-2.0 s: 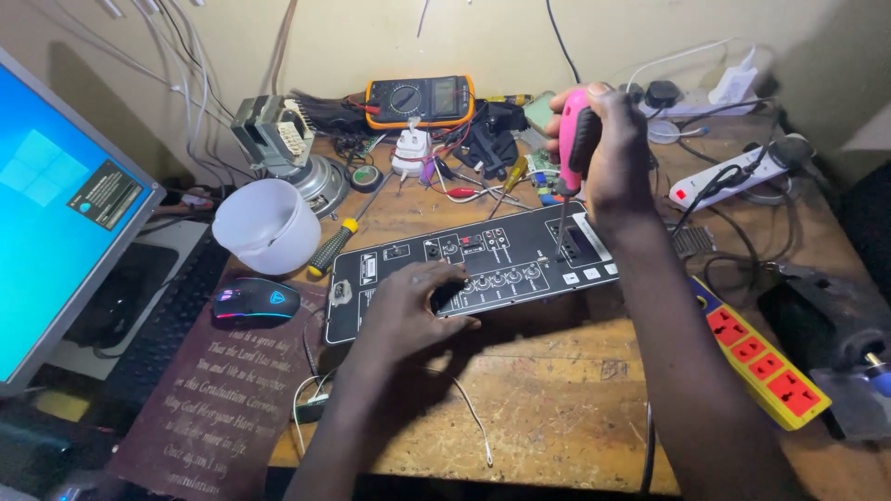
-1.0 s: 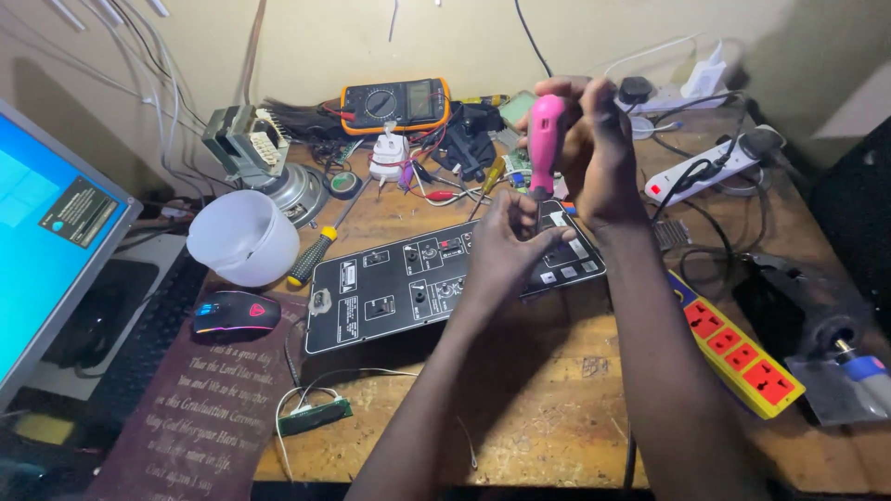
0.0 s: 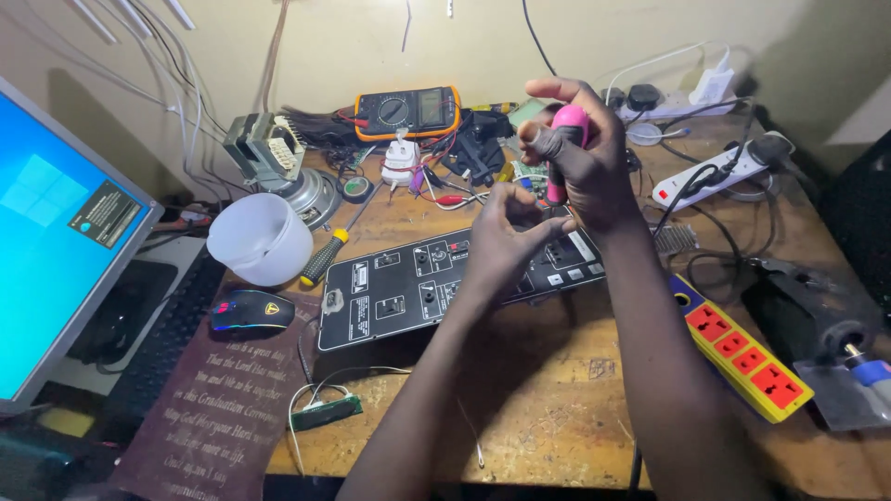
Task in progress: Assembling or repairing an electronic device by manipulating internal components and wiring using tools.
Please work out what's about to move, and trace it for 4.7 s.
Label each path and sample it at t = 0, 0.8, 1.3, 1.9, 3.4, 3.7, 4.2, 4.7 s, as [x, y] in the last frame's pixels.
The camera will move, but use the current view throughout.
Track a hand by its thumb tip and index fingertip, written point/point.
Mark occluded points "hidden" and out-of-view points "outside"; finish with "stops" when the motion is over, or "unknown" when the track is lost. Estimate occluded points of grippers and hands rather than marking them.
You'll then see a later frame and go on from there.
pink and black screwdriver: [561, 170] [567, 160] [463, 358] [502, 339] stops
black amplifier panel with circuit board: [462, 276] [462, 276] [462, 276] [457, 280] [439, 247] [448, 260] [444, 275] [445, 282]
orange and blue pliers: [573, 203] [573, 203] [573, 203] [573, 203] [573, 203] [573, 203] [560, 197] [545, 196]
left hand: [571, 223]/[529, 207] [372, 214]/[376, 210] [250, 229]/[245, 205] [517, 320]/[518, 273] [494, 233]/[500, 210] [495, 258]/[493, 233] [500, 303]/[492, 265] [467, 295]/[466, 277]
right hand: [529, 130]/[530, 94] [499, 144]/[503, 114] [422, 397]/[404, 376] [683, 244]/[694, 217] [539, 241]/[535, 244] [603, 238]/[588, 226] [556, 221]/[554, 166] [561, 223]/[568, 205]

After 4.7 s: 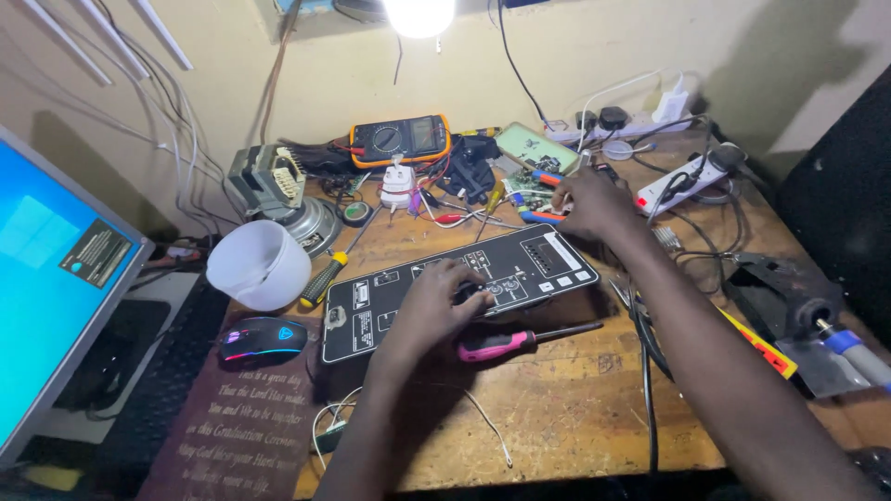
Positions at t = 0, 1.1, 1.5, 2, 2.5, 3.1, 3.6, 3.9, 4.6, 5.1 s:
black amplifier panel with circuit board: [459, 289] [450, 296] [449, 294] [451, 288] [443, 292] [439, 289] [436, 290] [437, 290] [442, 289] [448, 286]
orange and blue pliers: [560, 199] [492, 203] [509, 209] [495, 223] [507, 223] [502, 230] [507, 234] [501, 240] [513, 240] [506, 219]
left hand: [486, 298]/[482, 282] [449, 300]/[450, 273] [492, 254]/[494, 235] [490, 265]/[494, 256] [503, 277]/[501, 252] [503, 286]/[502, 263] [505, 291]/[500, 266] [507, 292]/[501, 268] [507, 295]/[507, 261] [498, 280]/[503, 249]
right hand: [558, 230]/[564, 213] [477, 193]/[489, 160] [488, 203]/[503, 156] [473, 223]/[480, 170] [483, 213]/[508, 165] [500, 190]/[499, 152] [509, 198]/[503, 163] [512, 201]/[489, 167] [563, 181]/[495, 215] [540, 130]/[481, 135]

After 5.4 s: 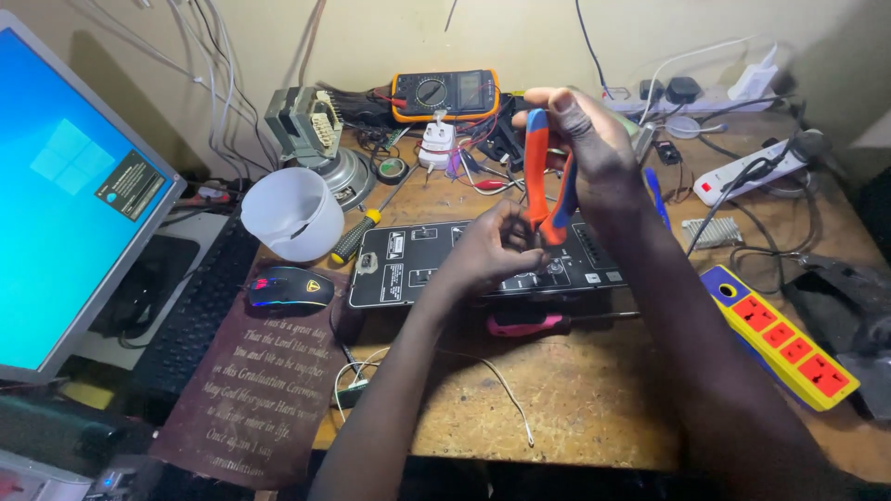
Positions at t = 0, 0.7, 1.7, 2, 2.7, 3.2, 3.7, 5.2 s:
orange and blue pliers: [548, 195] [576, 191] [549, 173] [544, 179] [536, 197] [522, 194] [542, 193] [514, 198]
left hand: [545, 261]/[532, 229] [551, 258]/[551, 205] [574, 221]/[532, 208] [540, 243]/[540, 204] [538, 255]/[546, 205] [528, 254]/[523, 216] [536, 255]/[523, 235] [504, 228]/[516, 204]
right hand: [563, 96]/[526, 102] [618, 65]/[526, 107] [538, 99]/[551, 42] [561, 122]/[547, 67] [537, 152]/[552, 83] [549, 152]/[498, 104] [599, 88]/[508, 128] [508, 136]/[511, 160]

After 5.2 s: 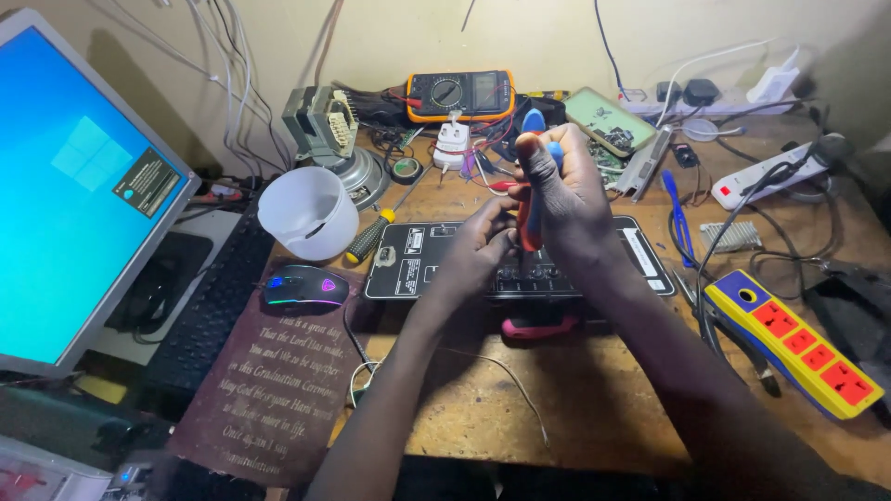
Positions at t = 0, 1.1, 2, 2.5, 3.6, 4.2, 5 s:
orange and blue pliers: [530, 202] [531, 197] [512, 207] [499, 205] [508, 205] [500, 195] [498, 177]
left hand: [518, 231]/[531, 207] [520, 239]/[512, 233] [503, 221]/[519, 205] [489, 230]/[492, 207] [502, 220]/[513, 204] [501, 239]/[475, 226] [491, 192]/[504, 171]
right hand: [528, 140]/[529, 164] [557, 102]/[541, 129] [496, 138]/[499, 162] [509, 147]/[518, 167] [486, 122]/[490, 166] [500, 97]/[522, 147] [479, 86]/[488, 137]

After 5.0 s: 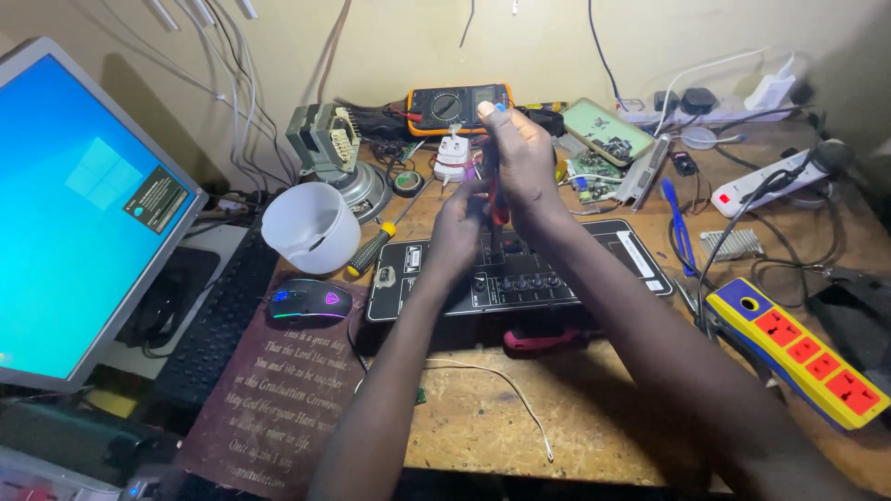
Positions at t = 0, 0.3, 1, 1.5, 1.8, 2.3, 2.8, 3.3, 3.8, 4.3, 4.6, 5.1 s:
orange and blue pliers: [497, 192] [491, 195] [477, 189] [473, 193] [482, 187] [481, 198] [479, 196] [478, 192] [468, 195] [565, 125] [632, 158] [608, 186]
left hand: [491, 206]/[504, 185] [484, 210]/[492, 189] [469, 220]/[466, 203] [472, 227]/[463, 212] [476, 214]/[469, 205] [477, 209]/[487, 189] [474, 212]/[484, 194] [472, 221]/[484, 203] [472, 220]/[453, 206] [489, 257]/[489, 246] [498, 246]/[482, 262] [505, 259]/[487, 259]
right hand: [475, 106]/[485, 154] [462, 113]/[475, 152] [459, 110]/[480, 148] [461, 113]/[488, 151] [472, 110]/[492, 147] [456, 124]/[468, 157] [451, 125]/[463, 159] [450, 141]/[481, 96] [468, 137]/[409, 145] [583, 7]/[575, 79] [621, 84]/[655, 134] [597, 141]/[616, 133]

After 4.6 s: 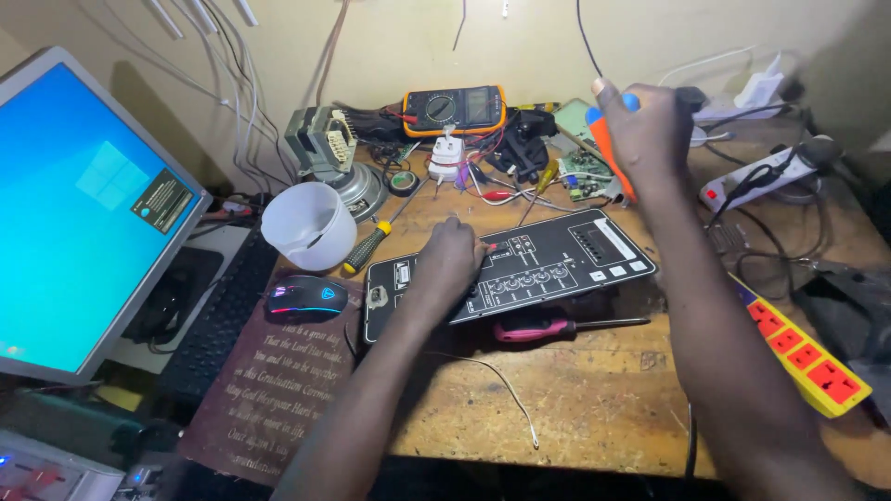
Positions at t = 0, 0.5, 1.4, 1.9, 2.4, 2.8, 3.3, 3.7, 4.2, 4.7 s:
orange and blue pliers: [613, 153] [596, 182] [590, 174] stops
left hand: [485, 240]/[471, 256] [491, 252]/[475, 253] [468, 266]/[479, 225] [467, 265]/[474, 219] [488, 246]/[467, 258] [487, 251]/[480, 266] [481, 240]/[476, 247] [487, 250]/[483, 239] [467, 229]/[467, 259] [466, 224]/[474, 249]
right hand: [600, 81]/[633, 129] [582, 138]/[601, 130] [585, 213]/[581, 200] [584, 216]/[579, 203] [580, 220]/[577, 206] [581, 221]/[576, 207] [582, 220]/[577, 206] [580, 219]/[576, 205] stops

